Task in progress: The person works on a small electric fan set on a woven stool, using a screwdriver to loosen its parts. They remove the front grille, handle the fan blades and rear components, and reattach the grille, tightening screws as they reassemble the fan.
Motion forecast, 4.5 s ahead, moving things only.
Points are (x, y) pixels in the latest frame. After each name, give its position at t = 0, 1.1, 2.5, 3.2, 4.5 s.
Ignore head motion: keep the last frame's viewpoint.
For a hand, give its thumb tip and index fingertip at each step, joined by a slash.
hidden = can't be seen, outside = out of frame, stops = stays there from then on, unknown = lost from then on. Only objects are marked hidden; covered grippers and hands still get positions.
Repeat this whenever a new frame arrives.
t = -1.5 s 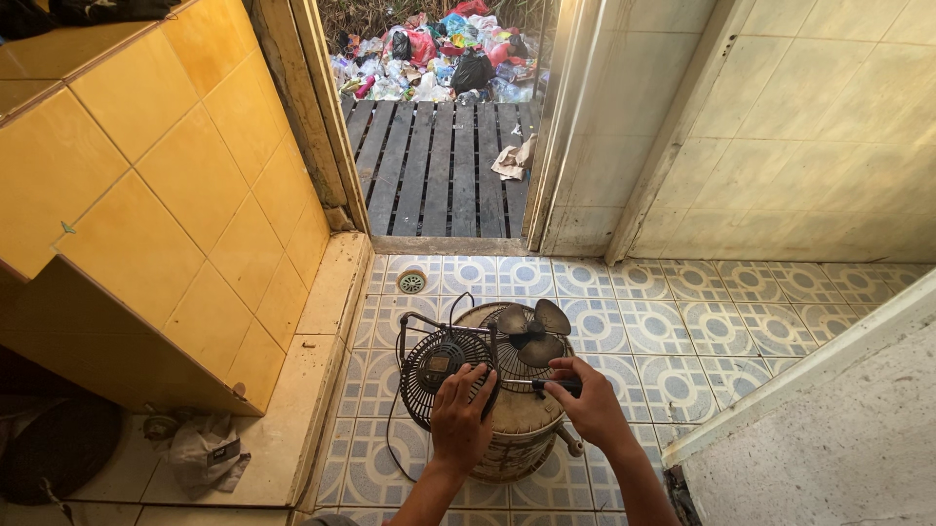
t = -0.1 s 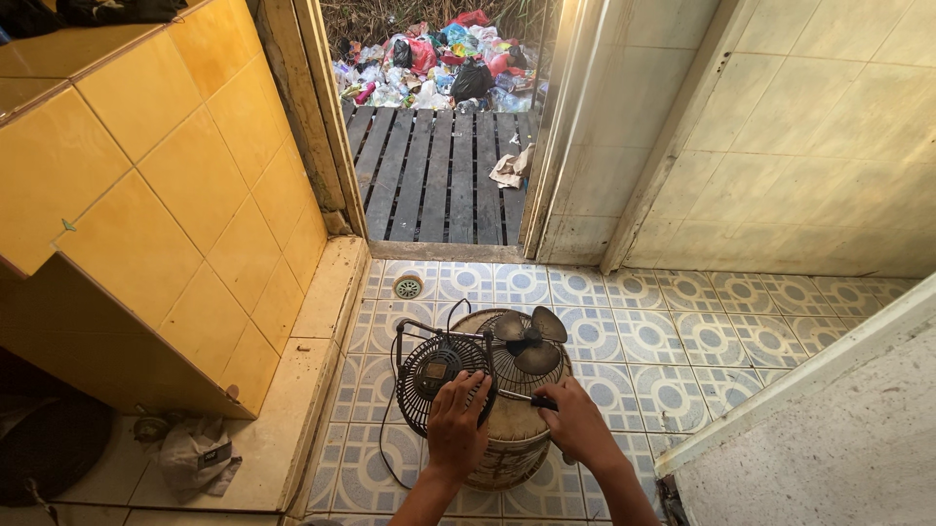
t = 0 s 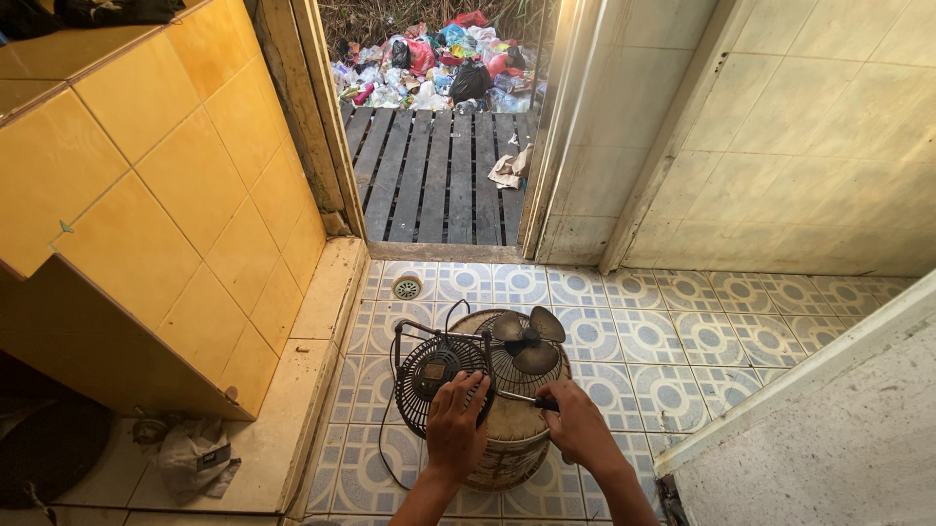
black fan body with rear grille and motor: (440, 380) (437, 377) (436, 374) (428, 346) (448, 360)
black-handled screwdriver: (538, 402) (512, 389) (504, 372) (499, 338) (535, 400)
left hand: (479, 413)/(486, 377) (482, 409)/(485, 378) (474, 414)/(479, 375) (417, 358)/(429, 335) (406, 349)/(416, 347)
right hand: (544, 411)/(543, 396) (494, 385)/(489, 387) (489, 373)/(495, 376) (479, 346)/(476, 356) (533, 403)/(527, 384)

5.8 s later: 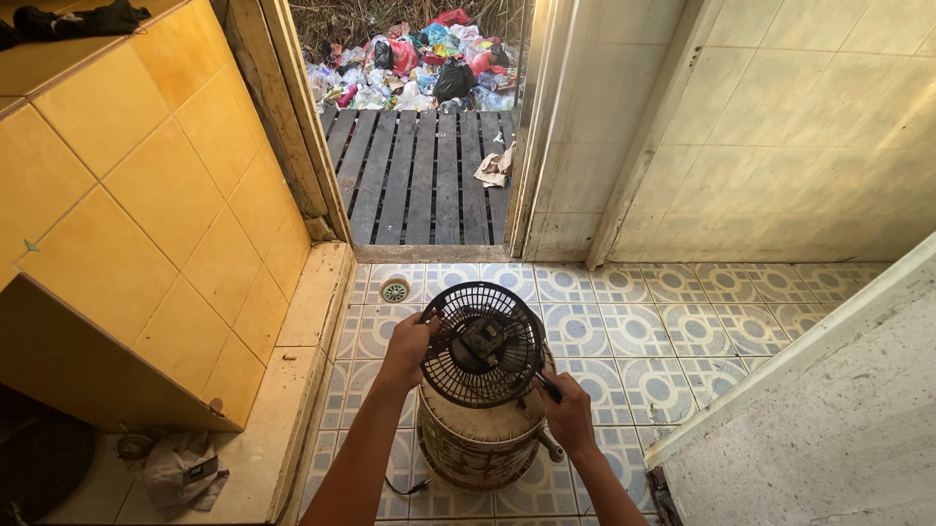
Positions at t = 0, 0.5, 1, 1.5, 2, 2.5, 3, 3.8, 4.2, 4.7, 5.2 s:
black fan body with rear grille and motor: (480, 345) (472, 374) (465, 393) (466, 388) (461, 387) (458, 374) (463, 365) (471, 365) (470, 362) (434, 370) (419, 389)
black-handled screwdriver: (547, 386) (542, 404) (542, 424) (580, 404) (540, 398) (528, 413) (544, 405) (550, 395) (562, 403) (504, 414) (507, 398)
left hand: (437, 316)/(446, 313) (430, 343)/(438, 340) (423, 362)/(432, 358) (423, 357)/(434, 353) (418, 360)/(426, 357) (414, 353)/(423, 354) (418, 355)/(431, 353) (419, 357)/(436, 356) (417, 350)/(433, 351) (381, 366)/(387, 354) (376, 412)/(373, 397)
right hand: (537, 383)/(540, 370) (542, 407)/(538, 382) (537, 429)/(537, 401) (556, 412)/(550, 402) (525, 404)/(521, 410) (512, 410)/(519, 418) (526, 404)/(525, 402) (541, 382)/(533, 391) (568, 413)/(558, 400) (511, 423)/(505, 412) (510, 404)/(508, 394)

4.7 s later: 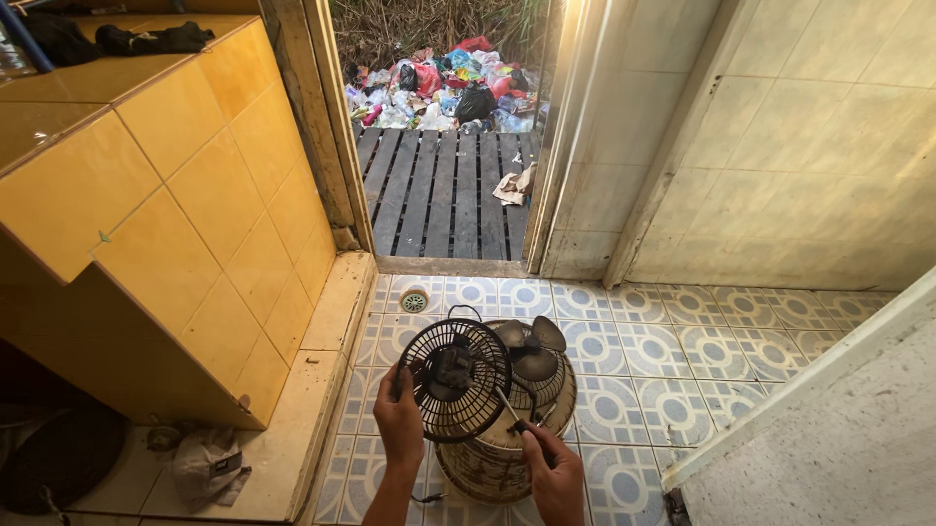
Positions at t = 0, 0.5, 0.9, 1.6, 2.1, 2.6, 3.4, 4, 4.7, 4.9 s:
black fan body with rear grille and motor: (453, 378) (438, 397) (449, 400) (447, 411) (459, 386) (487, 375) (487, 372) (489, 373) stops
black-handled screwdriver: (521, 425) (525, 409) (522, 404) (504, 414) (527, 403) (551, 402) (548, 400) (543, 401) (532, 388) (531, 390)
left hand: (403, 371)/(408, 361) (396, 417)/(392, 402) (407, 422)/(390, 409) (400, 393)/(412, 399) (393, 389)/(410, 376) (428, 371)/(447, 364) (433, 364)/(440, 357) (446, 368)/(443, 351) (443, 378)/(440, 361) (444, 380)/(438, 363)
right hand: (528, 434)/(522, 424) (528, 415)/(526, 405) (521, 408)/(521, 396) (500, 419)/(502, 410) (528, 407)/(527, 394) (554, 408)/(553, 394) (552, 404)/(550, 392) (552, 394)/(545, 420) (527, 394)/(535, 383) (524, 391)/(533, 404)

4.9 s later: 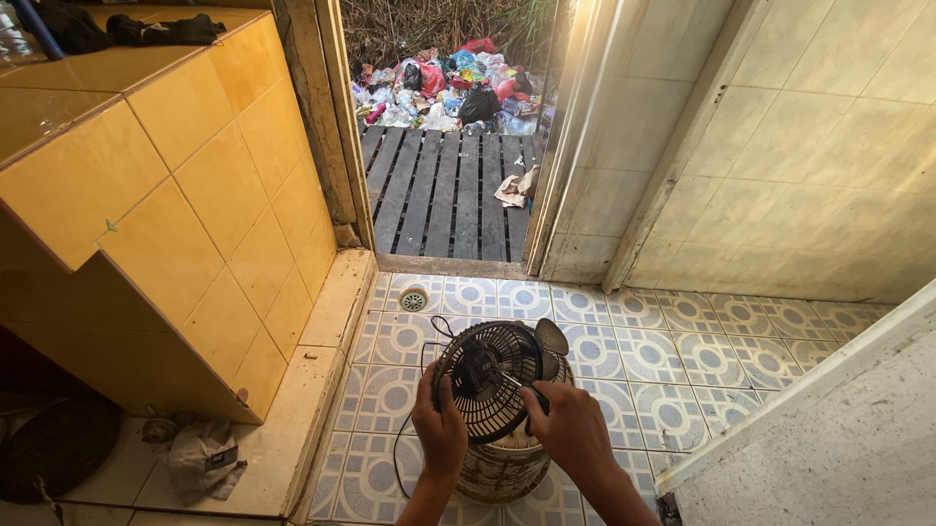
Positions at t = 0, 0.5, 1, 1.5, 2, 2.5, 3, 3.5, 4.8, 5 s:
right hand: (523, 392)/(531, 405) (524, 399)/(530, 387) (521, 405)/(534, 425) (522, 393)/(535, 429) (527, 413)/(530, 387) (521, 405)/(535, 388) (522, 393)/(545, 409) (528, 396)/(546, 420) (532, 402)/(536, 394) (529, 409)/(540, 399)

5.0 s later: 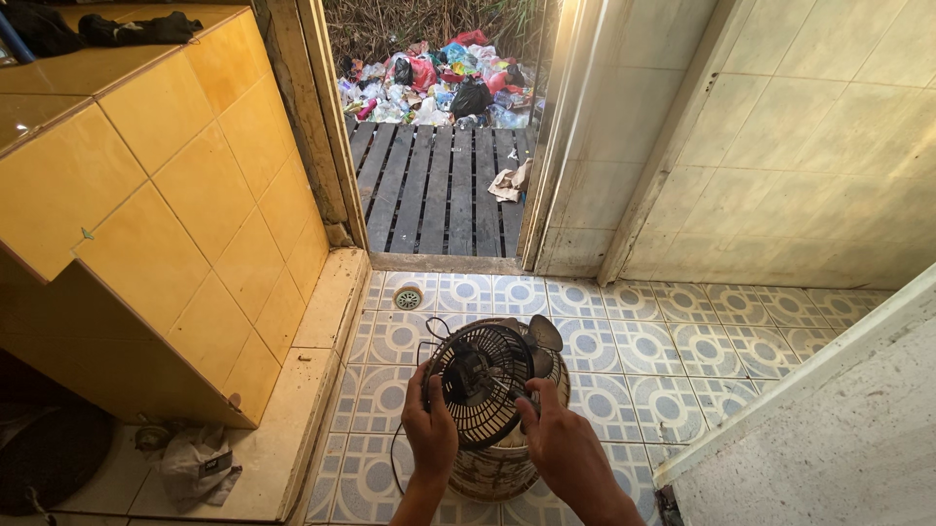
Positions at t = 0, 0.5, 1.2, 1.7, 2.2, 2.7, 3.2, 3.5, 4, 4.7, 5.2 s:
black-handled screwdriver: (526, 393) (524, 373) (524, 385) (526, 391) (524, 386) (520, 389) (523, 391) (525, 393) (526, 395) (526, 396) (534, 400)
right hand: (524, 407)/(535, 396) (527, 382)/(532, 369) (532, 380)/(540, 396) (531, 390)/(534, 401) (531, 397)/(531, 380) (527, 398)/(533, 413) (531, 396)/(538, 405) (529, 403)/(528, 390) (526, 402)/(534, 401) (528, 400)/(539, 419) (527, 403)/(550, 377)

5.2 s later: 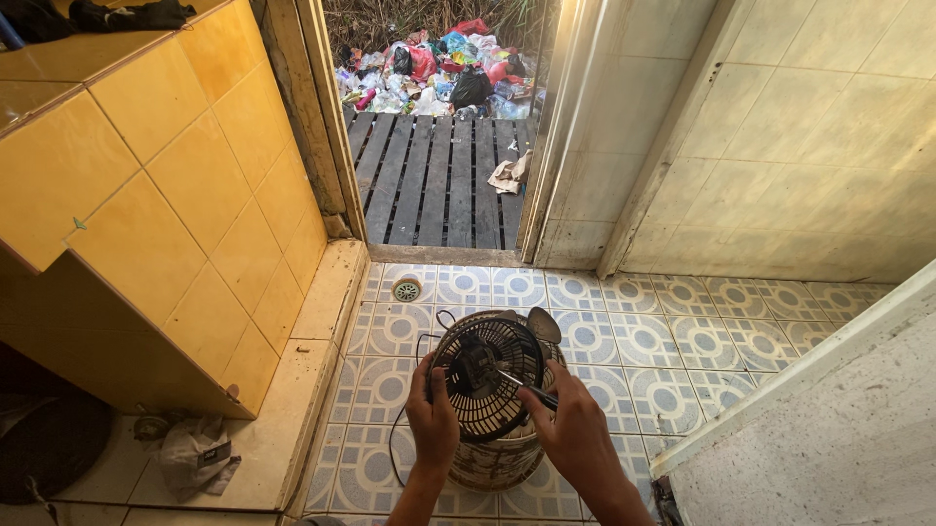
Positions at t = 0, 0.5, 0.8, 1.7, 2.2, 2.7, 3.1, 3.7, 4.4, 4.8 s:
black-handled screwdriver: (532, 392) (527, 393) (527, 394) (546, 398) (546, 401) (538, 400) (533, 384) (514, 393) (515, 394) (518, 412)
left hand: (436, 371)/(438, 354) (426, 368)/(430, 351) (416, 368)/(431, 358) (402, 363)/(430, 360) (403, 364)/(431, 358) (413, 366)/(435, 361) (430, 363)/(439, 357) (446, 364)/(445, 357) (450, 364)/(448, 358) (435, 362)/(437, 352)
right hand: (525, 395)/(549, 370) (524, 405)/(524, 388) (525, 405)/(530, 387) (547, 405)/(543, 394) (549, 408)/(542, 397) (556, 406)/(539, 400) (519, 395)/(517, 394) (504, 394)/(507, 388) (504, 398)/(506, 383) (520, 422)/(520, 412)

